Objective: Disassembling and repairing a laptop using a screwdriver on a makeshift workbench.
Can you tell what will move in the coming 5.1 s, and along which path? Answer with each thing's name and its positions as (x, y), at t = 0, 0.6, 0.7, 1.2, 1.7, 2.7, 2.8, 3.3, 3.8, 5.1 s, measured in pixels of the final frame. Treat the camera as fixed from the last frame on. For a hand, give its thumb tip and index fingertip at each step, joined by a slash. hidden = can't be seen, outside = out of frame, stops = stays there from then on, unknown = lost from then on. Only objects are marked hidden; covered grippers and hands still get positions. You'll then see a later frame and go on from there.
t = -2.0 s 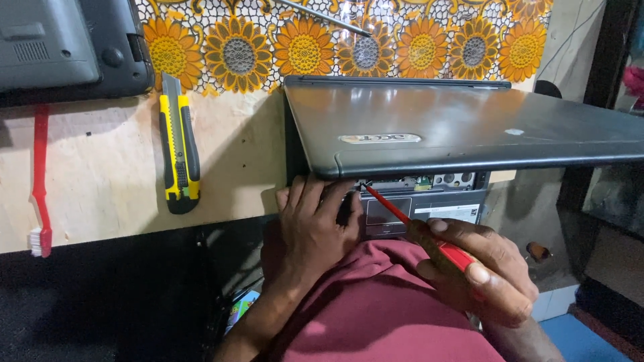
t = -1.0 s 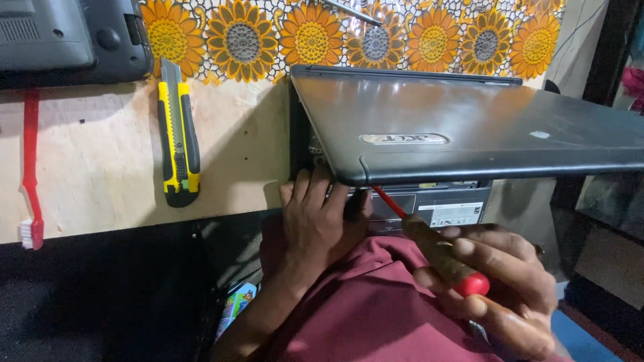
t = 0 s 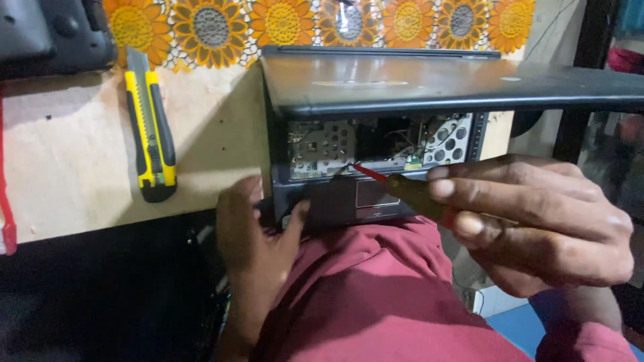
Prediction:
red screwdriver with tan grip: (418, 196) (411, 198) (408, 201) (411, 211) (419, 220) (424, 210) (421, 205) (422, 209) (443, 208) (481, 196)
left hand: (302, 207)/(264, 178) (303, 205)/(297, 199) (303, 206)/(300, 201) (302, 204)/(300, 197) (304, 205)/(301, 207) (305, 206)/(299, 214) (305, 205)/(300, 214) (301, 206)/(299, 203) (322, 201)/(320, 193) (333, 181)/(337, 172)
right hand: (460, 222)/(463, 238) (456, 252)/(459, 256) (454, 257)/(461, 261) (462, 240)/(479, 236) (447, 271)/(481, 279) (443, 237)/(496, 261) (434, 240)/(495, 262) (444, 243)/(475, 224) (516, 246)/(476, 193) (506, 213)/(591, 210)

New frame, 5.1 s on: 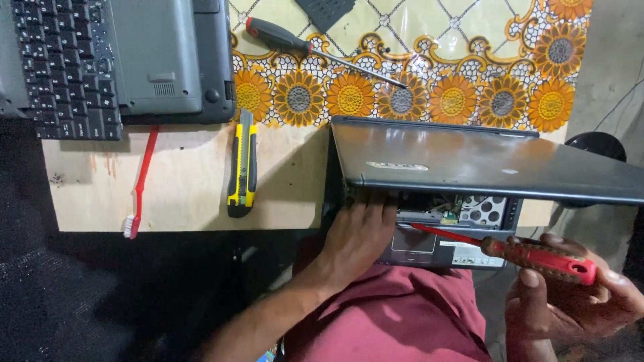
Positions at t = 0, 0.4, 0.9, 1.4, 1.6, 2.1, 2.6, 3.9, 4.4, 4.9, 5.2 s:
red screwdriver with tan grip: (508, 250) (514, 255) (535, 281) (525, 292) (517, 295) (510, 300) (549, 291) (527, 262) (523, 264) (527, 270) (538, 274)
left hand: (380, 217)/(385, 210) (386, 217)/(386, 211) (395, 236)/(398, 226) (399, 246)/(400, 237) (401, 247)/(403, 237) (401, 250)/(402, 230) (401, 261)/(411, 241) (403, 247)/(406, 234) (405, 248)/(406, 235) (405, 248)/(404, 237) (397, 261)/(409, 244)
right hand: (531, 269)/(608, 279) (544, 271)/(614, 277) (570, 306)/outside (539, 305)/(637, 321) (533, 318)/(609, 309) (612, 345)/(570, 295) (577, 315)/(639, 307) (531, 281)/(603, 301) (524, 285)/(593, 305) (526, 295)/(597, 315) (546, 297)/(626, 320)

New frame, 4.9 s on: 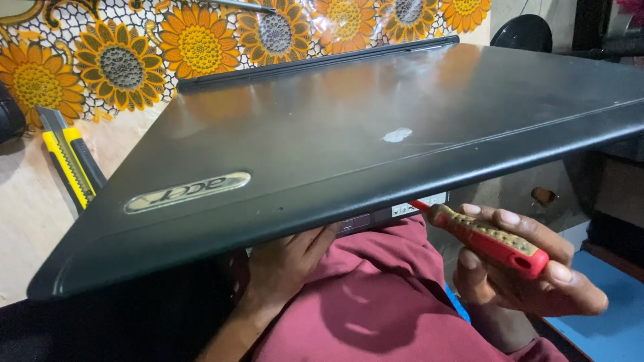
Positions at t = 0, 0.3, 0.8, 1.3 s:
red screwdriver with tan grip: (463, 227) (476, 227) (498, 232) (497, 231)
left hand: (334, 227)/(330, 214) (330, 244)/(337, 221) (370, 235)/(370, 200) (357, 230)/(368, 217)
right hand: (468, 255)/(548, 271) (489, 251)/(580, 265) (539, 257)/(620, 249) (541, 252)/(625, 240)

